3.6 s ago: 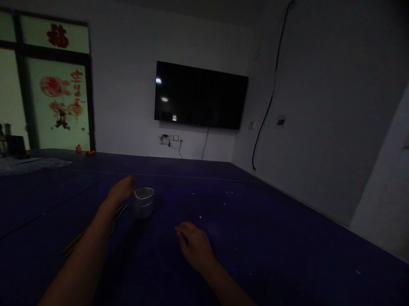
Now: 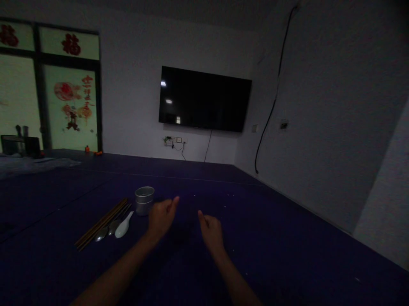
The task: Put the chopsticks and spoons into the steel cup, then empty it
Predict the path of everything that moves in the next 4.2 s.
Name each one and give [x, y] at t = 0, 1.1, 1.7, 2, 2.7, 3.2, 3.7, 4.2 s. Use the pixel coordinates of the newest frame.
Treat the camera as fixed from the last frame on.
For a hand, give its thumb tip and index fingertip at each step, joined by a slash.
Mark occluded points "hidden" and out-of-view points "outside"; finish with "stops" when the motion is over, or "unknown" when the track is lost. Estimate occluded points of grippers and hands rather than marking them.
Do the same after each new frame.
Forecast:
left hand: [175, 198]/[170, 216] [186, 235]/[185, 245] [185, 233]/[180, 246] [185, 233]/[181, 245] [185, 234]/[181, 246] [162, 217]/[159, 218] [155, 213]/[152, 213] [151, 211]/[149, 213]
right hand: [199, 211]/[201, 231] [189, 234]/[190, 244] [188, 235]/[190, 245] [188, 235]/[189, 245] [188, 236]/[189, 246] [183, 233]/[189, 246] stops

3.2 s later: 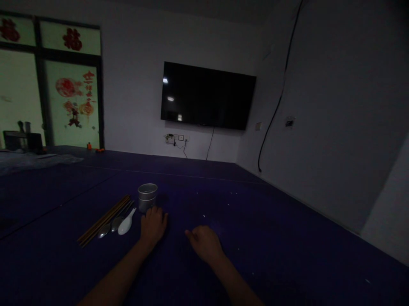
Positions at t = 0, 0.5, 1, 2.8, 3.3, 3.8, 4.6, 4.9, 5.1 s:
bundle of wooden chopsticks: [106, 218] [106, 218] [106, 218] hidden hidden [102, 220] [159, 201] [189, 220] [190, 220]
left hand: [166, 214]/[162, 215] [158, 210]/[155, 210] [154, 208]/[153, 210] unknown
right hand: [187, 230]/[193, 244] [187, 230]/[193, 245] [187, 231]/[193, 244] [185, 231]/[192, 244] [186, 231]/[192, 243] [186, 232]/[192, 244] [183, 226]/[186, 235] [190, 221]/[187, 208] [187, 227]/[188, 207]

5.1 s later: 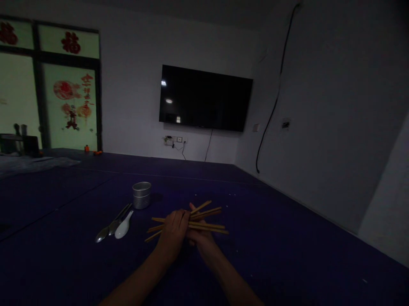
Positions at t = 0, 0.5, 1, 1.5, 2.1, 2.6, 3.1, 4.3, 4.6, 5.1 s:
bundle of wooden chopsticks: [188, 223] [188, 222] [198, 221] [186, 228] [182, 234] [180, 235] stops
left hand: [182, 224]/[191, 214] [186, 224]/[193, 216] [190, 229]/[192, 216] [189, 223]/[191, 237] [186, 226]/[188, 243] [186, 229]/[179, 248] [177, 232]/[173, 239] [176, 229]/[177, 236] [178, 228]/[180, 223] [178, 229]/[181, 223]
right hand: [185, 230]/[187, 209] [197, 214]/[191, 210] [209, 207]/[207, 210] [186, 224]/[185, 221] [182, 230]/[178, 231] [182, 240]/[174, 239] [183, 241]/[173, 240] [173, 278]/[169, 246] [173, 284]/[169, 236] [176, 275]/[170, 238]

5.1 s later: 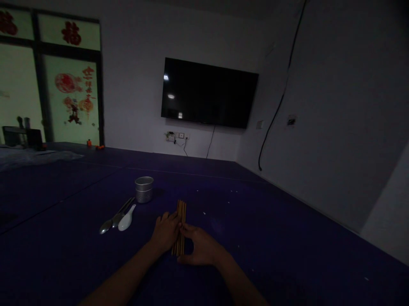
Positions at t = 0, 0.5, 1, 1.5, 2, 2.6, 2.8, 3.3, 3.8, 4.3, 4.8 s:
left hand: [179, 224]/[182, 217] [179, 223]/[182, 218] [179, 221]/[181, 217] [178, 226]/[182, 226] [179, 224]/[183, 218] stops

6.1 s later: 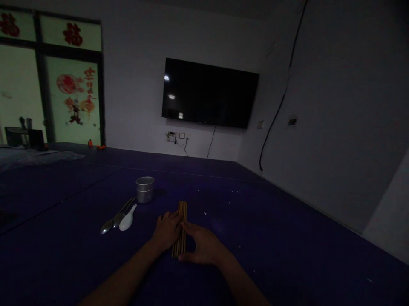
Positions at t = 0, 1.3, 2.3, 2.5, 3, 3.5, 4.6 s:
right hand: [178, 265]/[179, 224] [183, 233]/[178, 223] [183, 239]/[179, 225] stops

